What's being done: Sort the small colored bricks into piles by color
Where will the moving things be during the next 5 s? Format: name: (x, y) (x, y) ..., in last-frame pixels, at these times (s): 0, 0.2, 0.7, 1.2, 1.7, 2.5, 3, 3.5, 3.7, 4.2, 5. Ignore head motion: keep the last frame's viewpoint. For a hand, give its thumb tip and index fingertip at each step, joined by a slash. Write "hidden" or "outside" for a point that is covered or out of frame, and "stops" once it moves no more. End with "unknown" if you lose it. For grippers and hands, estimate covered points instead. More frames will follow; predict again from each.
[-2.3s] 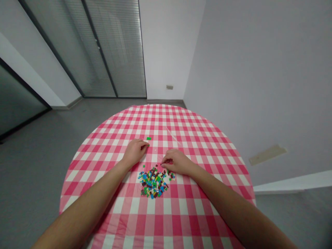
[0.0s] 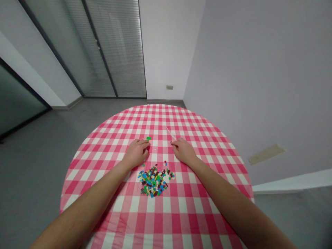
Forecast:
dark red brick: hidden hidden hidden hidden hidden hidden (153, 171) (153, 163) (155, 159) (158, 159) (158, 158)
left hand: (146, 149)/(150, 148) (146, 149)/(151, 146) (146, 149)/(150, 146) (146, 148)/(150, 147) (146, 148)/(150, 147) (152, 172)/(157, 172) (153, 174)/(151, 175) (154, 166)/(150, 164) (156, 160)/(152, 159) (159, 160)/(155, 159) (160, 159)/(155, 159)
right hand: (174, 145)/(170, 144) (174, 144)/(170, 144) (172, 146)/(169, 141) (170, 146)/(170, 138) (171, 146)/(169, 138) (169, 147)/(165, 145) (170, 147)/(165, 145) (167, 150)/(165, 152) (160, 161)/(160, 158) (159, 163)/(160, 162) (159, 160)/(158, 159)

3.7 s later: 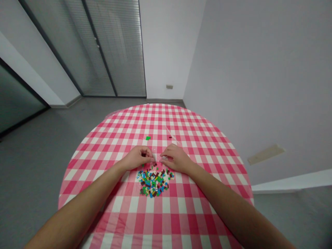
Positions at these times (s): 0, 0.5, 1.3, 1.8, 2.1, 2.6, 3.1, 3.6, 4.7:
dark red brick: (155, 160) (157, 160) (157, 159) (173, 144) (173, 143) (170, 139) stops
tiny green brick: (143, 166) (143, 166) (143, 166) (143, 166) (143, 166) (143, 166) (143, 166) (143, 165) (147, 156)
left hand: (155, 161)/(151, 160) (158, 160)/(154, 160) (159, 160)/(155, 159) (156, 157)/(154, 156) (156, 157)/(154, 157) (155, 156)/(153, 157) (142, 165)/(142, 165) (142, 168)/(142, 169) (147, 160)/(146, 160)
right hand: (160, 161)/(160, 158) (158, 163)/(159, 162) (158, 160)/(157, 159) (173, 144)/(172, 144) (176, 144)/(173, 142) (174, 143)/(170, 139) (174, 143)/(170, 139) (174, 143)/(171, 138) (172, 146)/(169, 144)

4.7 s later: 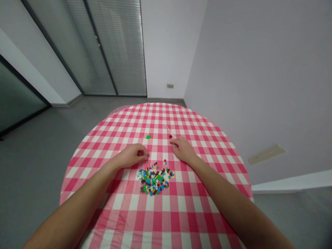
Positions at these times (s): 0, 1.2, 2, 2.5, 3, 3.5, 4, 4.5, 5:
cream brick: hidden (158, 176) (158, 160) (144, 147) stops
left hand: (147, 159)/(147, 158) (155, 177)/(157, 177) (159, 161)/(157, 163) (145, 147)/(142, 151) (145, 147)/(146, 148) (145, 146)/(145, 151) (148, 154)/(149, 156) (151, 169)/(152, 172) (145, 170)/(147, 172)
right hand: (172, 145)/(169, 143) (163, 173)/(160, 175) (158, 162)/(164, 160) (165, 154)/(164, 153) (165, 154)/(164, 153) (158, 163)/(154, 162) (156, 170)/(151, 172) (160, 176)/(160, 176) (170, 169)/(168, 172)

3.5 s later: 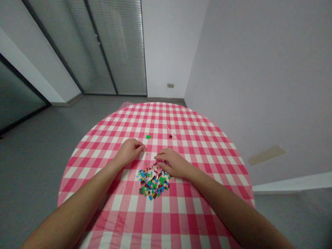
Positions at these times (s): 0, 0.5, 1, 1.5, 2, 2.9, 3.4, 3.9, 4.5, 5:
yellow brick: hidden hidden hidden (166, 172) (165, 172) (161, 160) (159, 161) (137, 143) stops
left hand: (144, 146)/(145, 150) (147, 153)/(149, 156) (151, 169)/(152, 172) (145, 170)/(147, 172) (144, 180)/(148, 176) (158, 160)/(161, 162) (157, 160)/(157, 163) (136, 143)/(134, 146) (137, 143)/(137, 144) (141, 144)/(138, 146)
right hand: (158, 163)/(154, 162) (156, 170)/(151, 172) (160, 177)/(160, 176) (170, 169)/(168, 173) (169, 173)/(167, 175) (162, 162)/(165, 159) (162, 162)/(163, 161) (165, 164)/(163, 164) (161, 167)/(156, 167) (162, 175)/(160, 176)

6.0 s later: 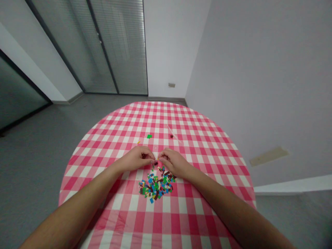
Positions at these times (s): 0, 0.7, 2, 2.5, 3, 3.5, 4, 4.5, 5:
yellow brick: (157, 160) (158, 155) (137, 141) (140, 142) stops
left hand: (154, 160)/(155, 163) (158, 158)/(158, 160) (136, 142)/(140, 141) (140, 142)/(142, 143) (142, 142)/(143, 142) (143, 141)/(142, 141) (142, 183)/(146, 185) (145, 185)/(149, 187) (145, 185)/(145, 190)
right hand: (159, 159)/(159, 162) (160, 156)/(160, 159) (165, 151)/(167, 152) (165, 151)/(166, 152) (164, 153)/(165, 152) (149, 194)/(143, 187) (156, 183)/(157, 182) (158, 176)/(158, 178) (158, 171)/(160, 174)

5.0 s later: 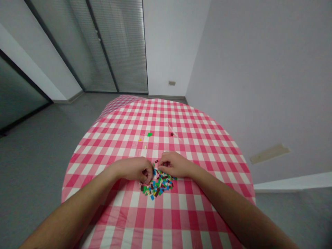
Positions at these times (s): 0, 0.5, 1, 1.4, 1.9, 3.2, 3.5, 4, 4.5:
left hand: (146, 182)/(146, 186) (135, 137)/(133, 140) (136, 137)/(138, 137) stops

